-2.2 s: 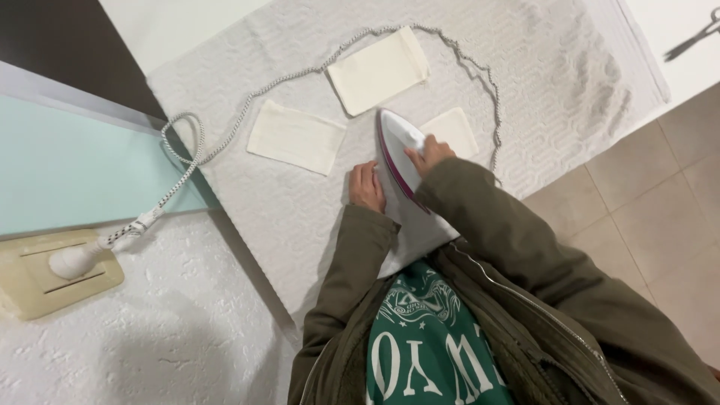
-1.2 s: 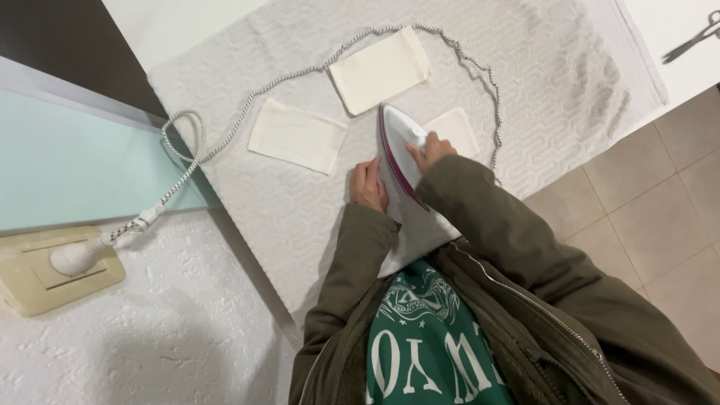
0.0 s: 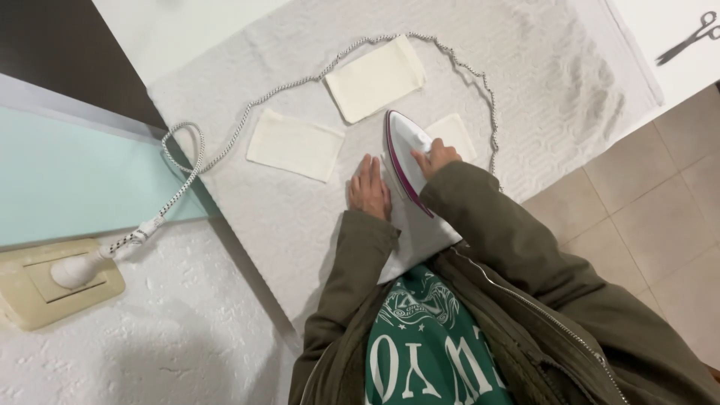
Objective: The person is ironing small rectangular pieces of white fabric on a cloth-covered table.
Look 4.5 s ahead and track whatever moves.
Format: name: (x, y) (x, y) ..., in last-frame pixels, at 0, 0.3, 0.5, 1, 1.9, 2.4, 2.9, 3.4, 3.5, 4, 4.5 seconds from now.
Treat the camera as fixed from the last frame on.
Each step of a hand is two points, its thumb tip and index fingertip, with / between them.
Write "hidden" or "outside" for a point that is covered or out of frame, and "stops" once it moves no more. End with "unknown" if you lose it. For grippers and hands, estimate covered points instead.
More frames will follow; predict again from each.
white and purple iron: (419, 168) (423, 167) (420, 164) (421, 157) (429, 161) (429, 155) (430, 151) (438, 157) (436, 151) (442, 151) (448, 161)
left hand: (382, 180)/(374, 155) (381, 179)/(375, 155) (381, 178)/(375, 155) (395, 177)/(388, 151) (394, 174)/(387, 149) (396, 176)/(388, 150) (397, 177)/(390, 150) (406, 172)/(400, 145) (411, 172)/(406, 144) (416, 170)/(405, 142) (416, 171)/(406, 142)
right hand: (413, 152)/(433, 151) (417, 151)/(439, 150) (415, 148)/(437, 150) (416, 142)/(437, 144) (426, 144)/(445, 146) (425, 139)/(446, 142) (424, 132)/(446, 136) (433, 140)/(452, 140) (431, 134)/(450, 140) (438, 133)/(454, 140) (445, 143)/(463, 147)

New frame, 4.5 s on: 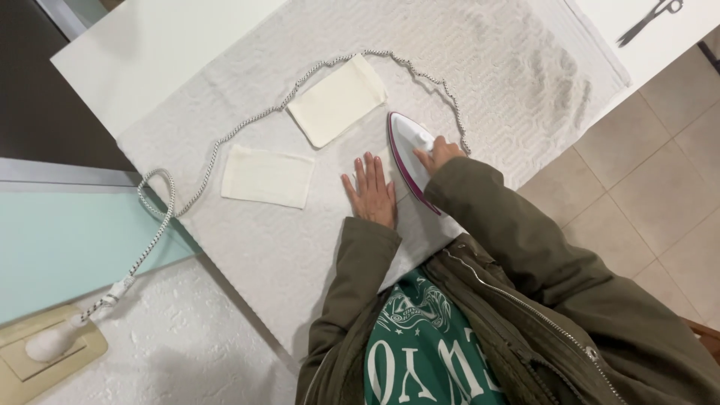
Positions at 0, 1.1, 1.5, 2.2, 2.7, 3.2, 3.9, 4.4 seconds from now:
white and purple iron: (422, 168) (426, 157) (430, 159) (437, 163) (439, 159) (438, 148) (447, 155) (452, 156)
right hand: (416, 151)/(436, 151) (418, 140)/(438, 141) (422, 142)/(440, 143) (430, 147)/(450, 145) (433, 143)/(451, 144) (427, 131)/(449, 135) (440, 137)/(462, 136) (447, 138)/(466, 138)

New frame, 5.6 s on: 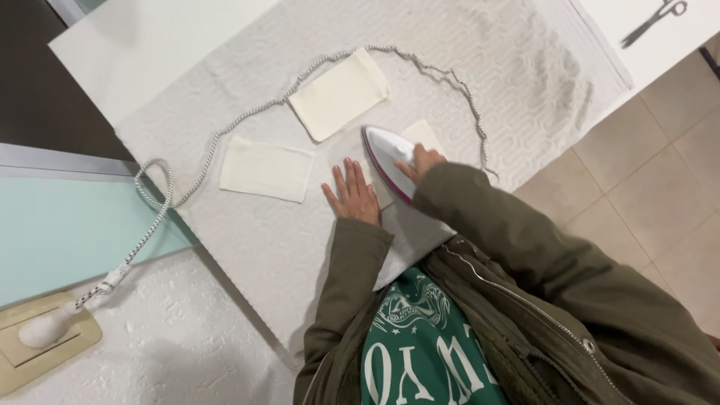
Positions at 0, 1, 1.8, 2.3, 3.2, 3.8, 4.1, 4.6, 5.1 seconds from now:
white and purple iron: (406, 171) (394, 171) (405, 165) (413, 164) (429, 152) (442, 147) (464, 147) (489, 127) (489, 127)
white fabric pouch: (413, 142) (413, 142) (413, 142) (413, 142) (413, 142) (413, 142) (413, 142) (398, 178) (392, 154)
left hand: (368, 186)/(353, 162) (369, 186)/(353, 161) (368, 184)/(352, 159) (368, 184)/(352, 159) (370, 186)/(354, 161) (369, 187)/(353, 162) (365, 187)/(349, 163) (368, 183)/(354, 173) (359, 190)/(366, 183)
right hand: (397, 163)/(415, 160) (384, 161)/(407, 155) (398, 154)/(418, 152) (407, 151)/(429, 145) (418, 137)/(440, 138) (435, 132)/(456, 136) (457, 131)/(480, 129) (396, 162)/(374, 145) (436, 133)/(427, 134)

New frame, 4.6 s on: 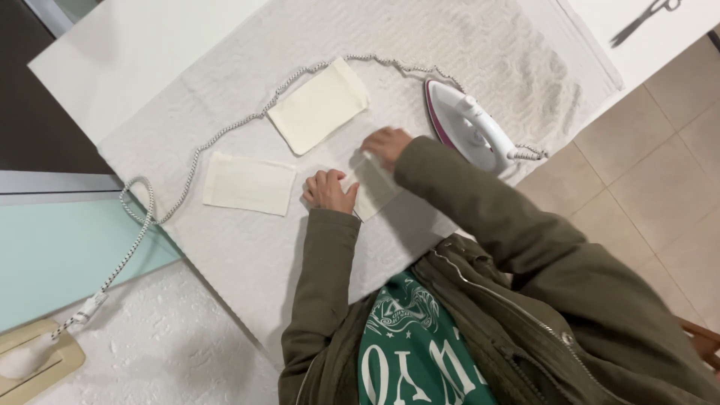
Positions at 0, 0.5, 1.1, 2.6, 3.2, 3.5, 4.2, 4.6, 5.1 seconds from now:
white and purple iron: (469, 130) (469, 130) (450, 148) (433, 147) (451, 131) stops
white fabric pouch: (377, 180) (372, 156) (379, 173) (379, 173) (357, 154) (322, 144) (317, 108) (295, 113) (295, 113)
white fabric pouch: (249, 183) (249, 183) (249, 183) (249, 183) (249, 183) (249, 183) (249, 183) (259, 184) (320, 216)
left hand: (356, 186)/(341, 176) (344, 193)/(350, 186) (342, 215)/(342, 202) (347, 192)/(333, 177) (347, 173)/(337, 164) (289, 163)/(294, 139) (280, 141)/(269, 132) (239, 173)/(221, 173) (315, 202)/(305, 190)
right hand: (382, 163)/(360, 148) (419, 134)/(410, 135) (442, 144)/(464, 130) (432, 136)/(455, 126) (357, 176)/(353, 155) (342, 119)/(334, 107) (347, 71)/(354, 53) (382, 139)/(385, 110) (362, 197)/(348, 172)

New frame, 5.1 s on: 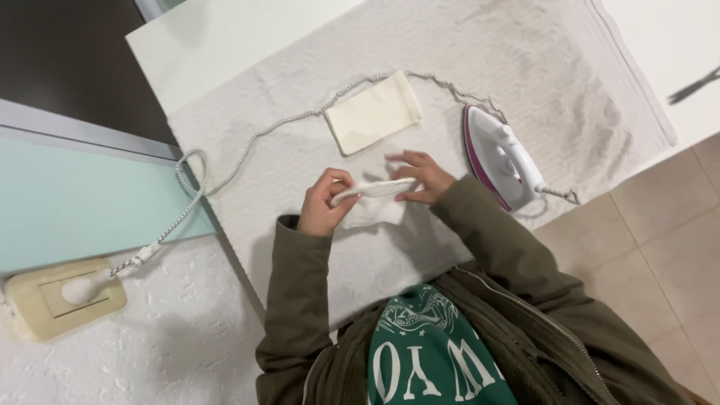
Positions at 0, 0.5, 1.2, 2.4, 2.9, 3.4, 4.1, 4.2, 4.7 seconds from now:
white and purple iron: (501, 159) (501, 159) (407, 208) (403, 199) (407, 192) (413, 185) (413, 175) (418, 178) (422, 176)
white fabric pouch: (374, 202) (408, 193) (394, 168) stops
left hand: (359, 196)/(351, 184) (380, 200)/(376, 193) (369, 191)/(361, 195) (372, 205)/(369, 200) (380, 202)/(370, 181) (387, 203)/(371, 177) (392, 196)/(380, 168) (395, 198)/(382, 170) (396, 199)/(388, 170)
right hand: (398, 202)/(391, 176) (464, 154)/(472, 134) (405, 207)/(423, 206) (399, 195)/(422, 192) (404, 186)/(427, 185) (409, 179)/(432, 178) (413, 171)/(435, 174) (415, 169)/(437, 172) (418, 168)/(441, 170)

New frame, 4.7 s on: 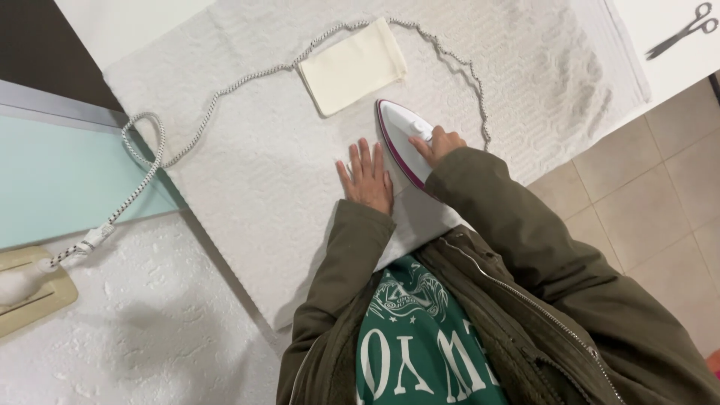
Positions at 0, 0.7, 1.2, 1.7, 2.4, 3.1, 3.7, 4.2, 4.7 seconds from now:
white and purple iron: (414, 150) (418, 144) (423, 142) (432, 140) (472, 133) (492, 109) stops
white fabric pouch: (393, 172) (393, 172) (393, 172) (393, 172) (393, 172) (450, 176) (438, 166) (387, 159) (380, 148)
left hand: (386, 175)/(376, 144) (385, 173)/(376, 143) (385, 174)/(377, 143) (387, 173)/(378, 142) (387, 172)/(373, 151) (417, 140)/(411, 123) (378, 146)/(365, 136) (351, 164)/(347, 157) (362, 181)/(346, 173)
right hand: (409, 140)/(433, 140) (416, 134)/(439, 138) (421, 128)/(445, 133) (429, 125)/(452, 132) (471, 116)/(494, 120) (426, 158)/(430, 145) (428, 161)/(428, 139) (415, 136)/(422, 120) (428, 140)/(437, 109)

